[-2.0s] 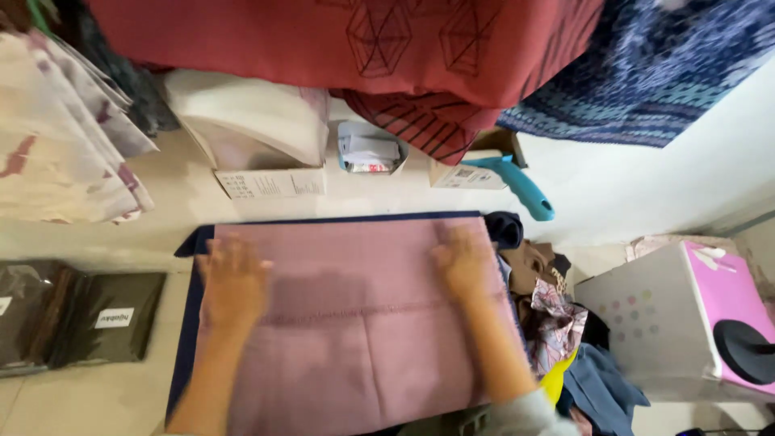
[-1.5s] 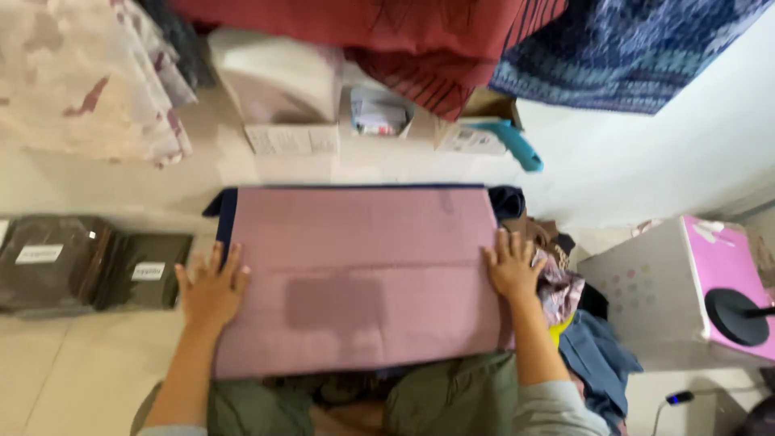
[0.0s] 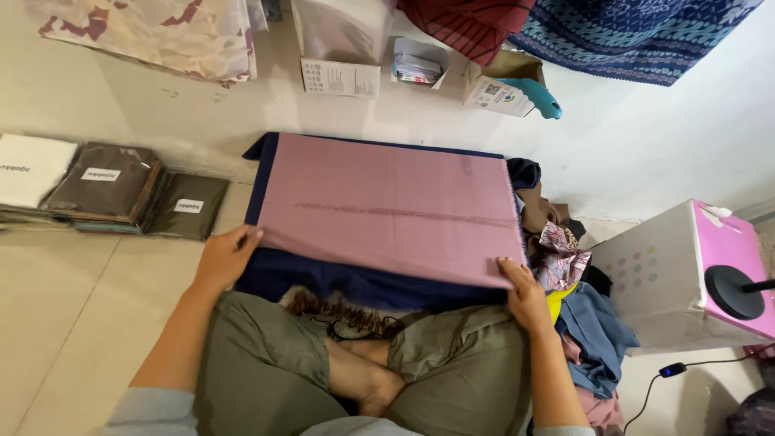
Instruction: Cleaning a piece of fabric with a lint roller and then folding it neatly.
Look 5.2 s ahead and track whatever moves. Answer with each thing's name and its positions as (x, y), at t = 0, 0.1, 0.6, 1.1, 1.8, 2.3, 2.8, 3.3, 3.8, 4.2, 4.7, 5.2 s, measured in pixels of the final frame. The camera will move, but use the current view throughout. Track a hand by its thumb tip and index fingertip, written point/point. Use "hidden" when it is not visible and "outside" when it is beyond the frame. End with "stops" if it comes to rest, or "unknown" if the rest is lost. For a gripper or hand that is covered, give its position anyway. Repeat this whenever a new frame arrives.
pink fabric: (390, 208) (389, 203) (389, 205) (399, 190) (390, 200) (394, 191) (388, 195) (387, 184) (381, 217) (391, 211) stops
left hand: (262, 236)/(263, 233) (263, 225)/(257, 236) (256, 227)/(252, 232) (262, 152)/(260, 158) (288, 147)/(277, 156) (287, 139)/(280, 154) (289, 144)/(283, 143) (254, 147)/(242, 142) (268, 164)/(264, 159) (289, 163)/(277, 151) (316, 202)/(301, 177) (307, 202)/(292, 179)
right hand: (514, 289)/(498, 259) (515, 279)/(509, 255) (534, 257)/(528, 257) (549, 181)/(547, 182) (508, 172)/(510, 176) (506, 166)/(510, 171) (506, 172)/(506, 165) (553, 184)/(541, 179) (511, 190)/(509, 189) (494, 182)/(497, 173) (460, 205)/(470, 190) (515, 170)/(520, 192)

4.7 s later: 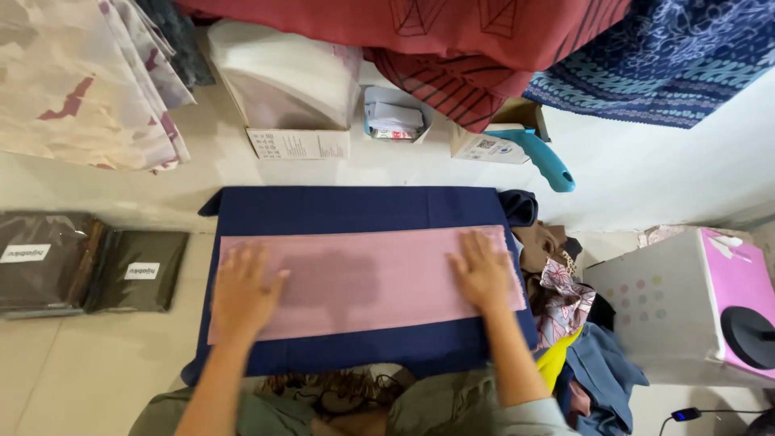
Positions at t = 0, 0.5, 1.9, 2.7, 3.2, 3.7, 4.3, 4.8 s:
blue-handled lint roller: (528, 144) (528, 144) (389, 260) (424, 255) (465, 278) (469, 293) (492, 234) (519, 327)
left hand: (286, 273)/(266, 246) (276, 271)/(256, 242) (277, 274)/(258, 248) (279, 274)/(257, 246) (277, 275)/(256, 246) (270, 276)/(249, 245) stops
right hand: (452, 256)/(461, 234) (511, 217)/(517, 234) (394, 293)/(393, 268) (427, 289)/(429, 261) (466, 312)/(471, 282) (468, 329)/(477, 302) (487, 262)/(495, 238) (518, 367)/(527, 337)

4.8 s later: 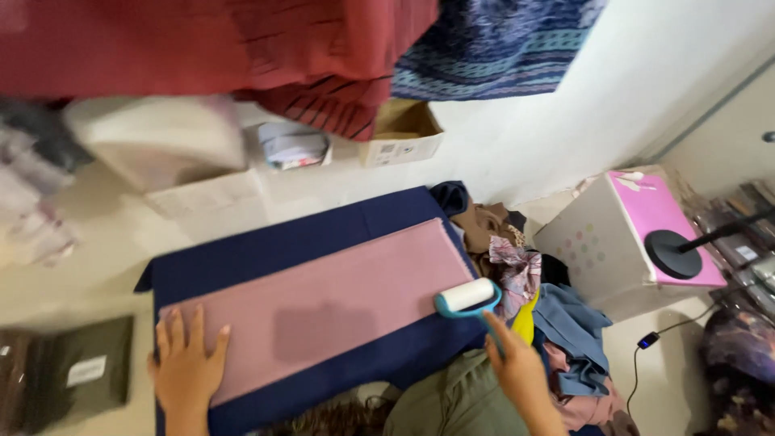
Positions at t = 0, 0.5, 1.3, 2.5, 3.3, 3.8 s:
blue-handled lint roller: (476, 306) (274, 344) (387, 271) (386, 297) (464, 153) (414, 131)
left hand: (227, 332)/(196, 306) (123, 410)/(107, 391) (235, 320)/(214, 297) (238, 340)/(217, 317) (191, 355)/(165, 357) (191, 348)/(177, 328)
right hand: (487, 343)/(486, 313) (300, 344)/(284, 340) (414, 265)/(398, 260) (411, 292)/(394, 289) (493, 187)/(487, 153) (421, 137)/(424, 112)

